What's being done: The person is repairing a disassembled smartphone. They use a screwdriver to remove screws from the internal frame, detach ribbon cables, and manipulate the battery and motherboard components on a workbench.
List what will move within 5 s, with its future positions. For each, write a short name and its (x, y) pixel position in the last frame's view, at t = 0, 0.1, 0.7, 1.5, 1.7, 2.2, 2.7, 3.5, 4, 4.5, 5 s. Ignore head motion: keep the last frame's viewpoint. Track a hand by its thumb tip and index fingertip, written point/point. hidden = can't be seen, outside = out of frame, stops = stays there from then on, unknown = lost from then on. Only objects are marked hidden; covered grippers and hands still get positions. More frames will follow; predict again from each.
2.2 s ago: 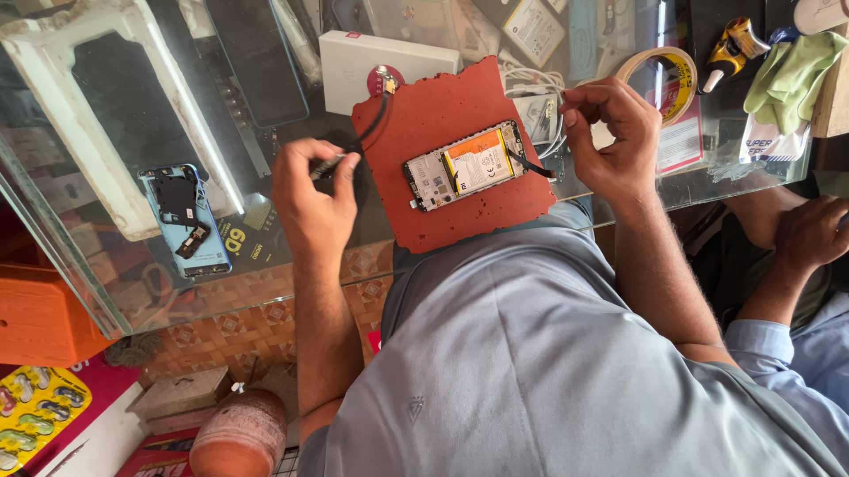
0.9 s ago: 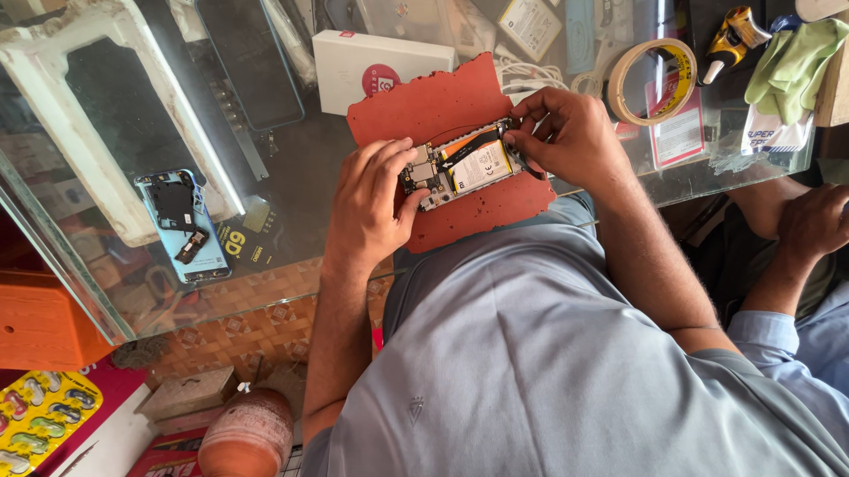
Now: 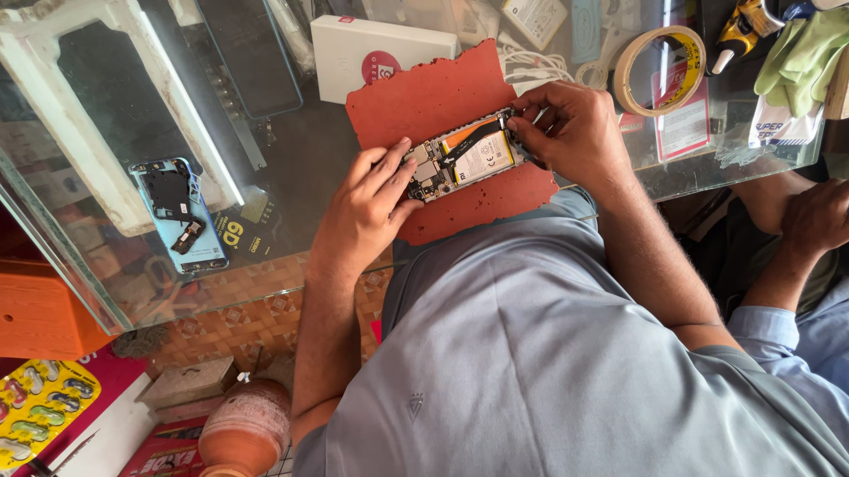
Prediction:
phone motherboard with black ribbon cable: (424, 171) (425, 171) (429, 172) (430, 168) (428, 167) (427, 170) (430, 170) (443, 167) (443, 167) (439, 172) (436, 159)
left hand: (417, 208)/(414, 161) (411, 204)/(409, 168) (426, 207)/(417, 177) (427, 201)/(424, 175) (427, 202)/(422, 169) (429, 205)/(415, 164) (430, 194)/(422, 178) (441, 188)/(440, 153) (442, 189)/(439, 157) (465, 206)/(440, 144) (464, 197)/(460, 147)
right hand: (515, 126)/(520, 110) (514, 126)/(518, 109) (515, 130)/(522, 112) (516, 130)/(524, 109) (514, 131)/(525, 114) (514, 130)/(522, 114) (518, 124)/(525, 109) (519, 126)/(524, 119) (523, 141)/(514, 122) (521, 137)/(520, 119) (517, 141)/(519, 130)

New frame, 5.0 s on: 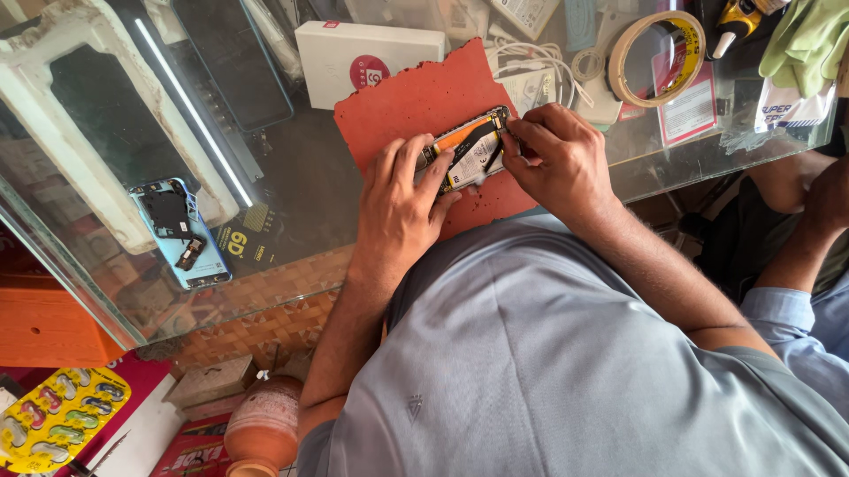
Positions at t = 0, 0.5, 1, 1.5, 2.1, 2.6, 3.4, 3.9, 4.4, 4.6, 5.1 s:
open smartphone frame with battery: (459, 158) (460, 156) (460, 157) (462, 158) (464, 160) (494, 167) (504, 190) (509, 208) (510, 218) (507, 216) (532, 215)
phone motherboard with black ribbon cable: (426, 160) (426, 159) (427, 160) (427, 162) (438, 189) (479, 212) (492, 242) (497, 260) (496, 267) (497, 265) (512, 265)
left hand: (457, 197)/(448, 148) (456, 196)/(450, 149) (457, 195)/(451, 149) (456, 195)/(451, 150) (455, 196)/(431, 124) (481, 216)/(489, 154) (472, 197)/(490, 195) (479, 185)/(489, 214) (477, 197)/(502, 185) (481, 198)/(499, 179) (512, 202)/(522, 181)
right hand: (508, 137)/(509, 125) (505, 138)/(509, 122) (505, 128)/(523, 131) (501, 127)/(526, 129) (501, 127)/(524, 115) (516, 98)/(512, 90) (507, 133)/(500, 115) (505, 157)/(499, 127) (533, 164)/(552, 148) (536, 158)/(556, 157) (536, 179)/(555, 154)

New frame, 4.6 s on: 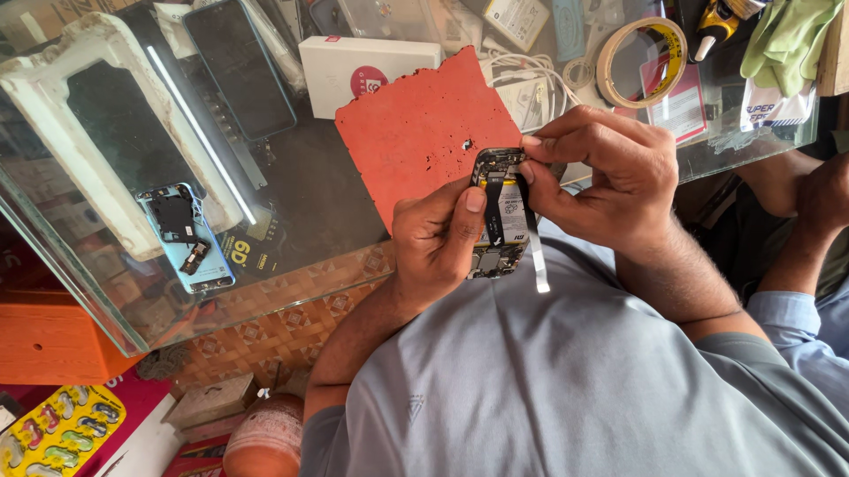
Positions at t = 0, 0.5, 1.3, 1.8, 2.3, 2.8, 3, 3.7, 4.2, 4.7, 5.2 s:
open smartphone frame with battery: (501, 212) (525, 209) (589, 215) (600, 217) (594, 229) (594, 235) (584, 241) (581, 221) (606, 211) (606, 235) (615, 238)
phone motherboard with black ribbon cable: (494, 260) (508, 258) (567, 256) hidden hidden hidden hidden hidden hidden hidden hidden
left hand: (476, 195)/(494, 177) (506, 197)/(515, 178) (564, 194)/(566, 188) (567, 219)/(574, 191) (573, 232)/(572, 203) (561, 236)/(568, 210) (566, 235)/(572, 212) (555, 224)/(557, 199) (562, 229)/(578, 190) (565, 238)/(585, 205) (567, 247)/(581, 215)
right hand: (528, 156)/(547, 154) (528, 176)/(545, 151) (636, 197)/(627, 151) (598, 216)/(650, 203) (601, 220)/(647, 221) (603, 236)/(669, 199) (603, 235)/(620, 209) (589, 227)/(610, 195) (586, 247)/(626, 182) (589, 248)/(621, 214) (591, 257)/(618, 228)

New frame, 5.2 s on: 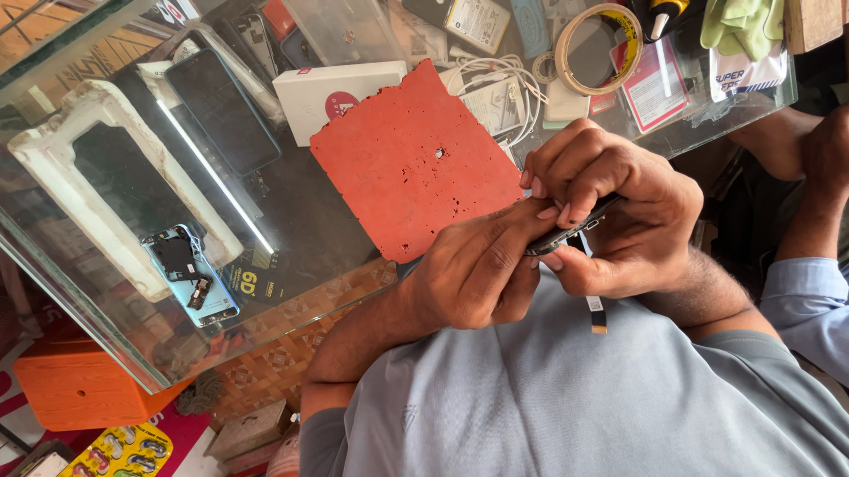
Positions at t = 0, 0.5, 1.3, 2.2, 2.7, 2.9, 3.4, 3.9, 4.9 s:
open smartphone frame with battery: (572, 228) (570, 235) (575, 267) (574, 259) (569, 250) (566, 246) (568, 245) (566, 229) (566, 260)
left hand: (533, 242)/(538, 210) (531, 249)/(536, 219) (541, 261)/(554, 231) (546, 253)/(552, 222) (535, 251)/(550, 216) (538, 248)/(547, 213) (537, 248)/(550, 211) (535, 240)/(539, 200) (533, 272)/(546, 226)
right hand: (547, 251)/(570, 219) (547, 252)/(570, 221) (578, 297)/(587, 246) (564, 278)/(581, 239) (561, 263)/(579, 230) (559, 261)/(574, 226) (554, 253)/(576, 223) (552, 243)/(575, 209) (548, 269)/(579, 233)

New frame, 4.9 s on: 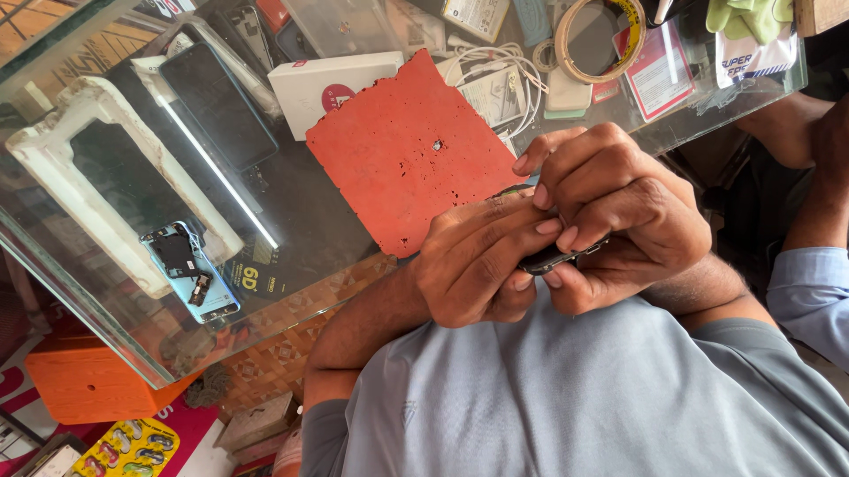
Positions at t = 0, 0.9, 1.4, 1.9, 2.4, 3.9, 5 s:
open smartphone frame with battery: (560, 254) (564, 249) (569, 245) (484, 180) (457, 191) (474, 190) (502, 194)
phone motherboard with black ribbon cable: hidden hidden hidden (470, 232) (436, 240) (477, 162) (509, 177)
left hand: (526, 267)/(540, 219) (525, 262)/(543, 217) (535, 259)/(545, 214) (443, 146)/(465, 131) (438, 137)/(460, 109) (462, 208)/(460, 173) (484, 239)/(455, 173)
right hand: (541, 264)/(573, 226) (543, 260)/(572, 223) (547, 260)/(579, 218) (571, 135)/(516, 101) (470, 167)/(472, 112) (514, 189)/(509, 126) (504, 217)/(520, 139)

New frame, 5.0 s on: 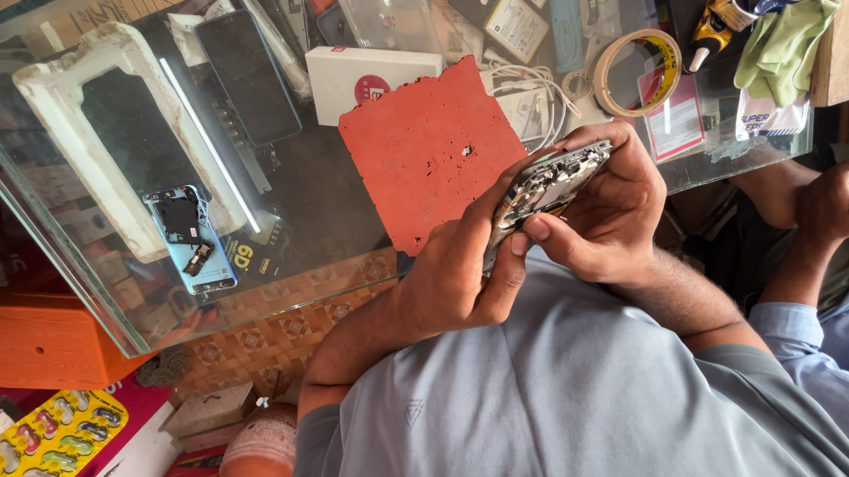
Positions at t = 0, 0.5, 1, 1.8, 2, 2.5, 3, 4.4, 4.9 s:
open smartphone frame with battery: (544, 199) (556, 207) (579, 225) (580, 222) (581, 225) (568, 224) (534, 215) (466, 132) (444, 146)
phone motherboard with black ribbon cable: (553, 183) (566, 203) hidden hidden hidden (573, 220) (537, 202) (445, 93) (413, 124)
left hand: (517, 240)/(505, 170) (525, 247)/(527, 194) (534, 262)/(544, 216) (538, 255)/(547, 209) (540, 258)/(542, 214) (537, 259)/(539, 204) (525, 236)/(509, 194) (364, 140)/(455, 74) (407, 156)/(434, 90)
right hand: (540, 221)/(568, 148) (538, 234)/(569, 176) (571, 268)/(590, 197) (562, 259)/(593, 194) (561, 260)/(593, 195) (604, 258)/(594, 168) (572, 232)/(569, 168) (481, 252)/(501, 179) (512, 189)/(492, 172)

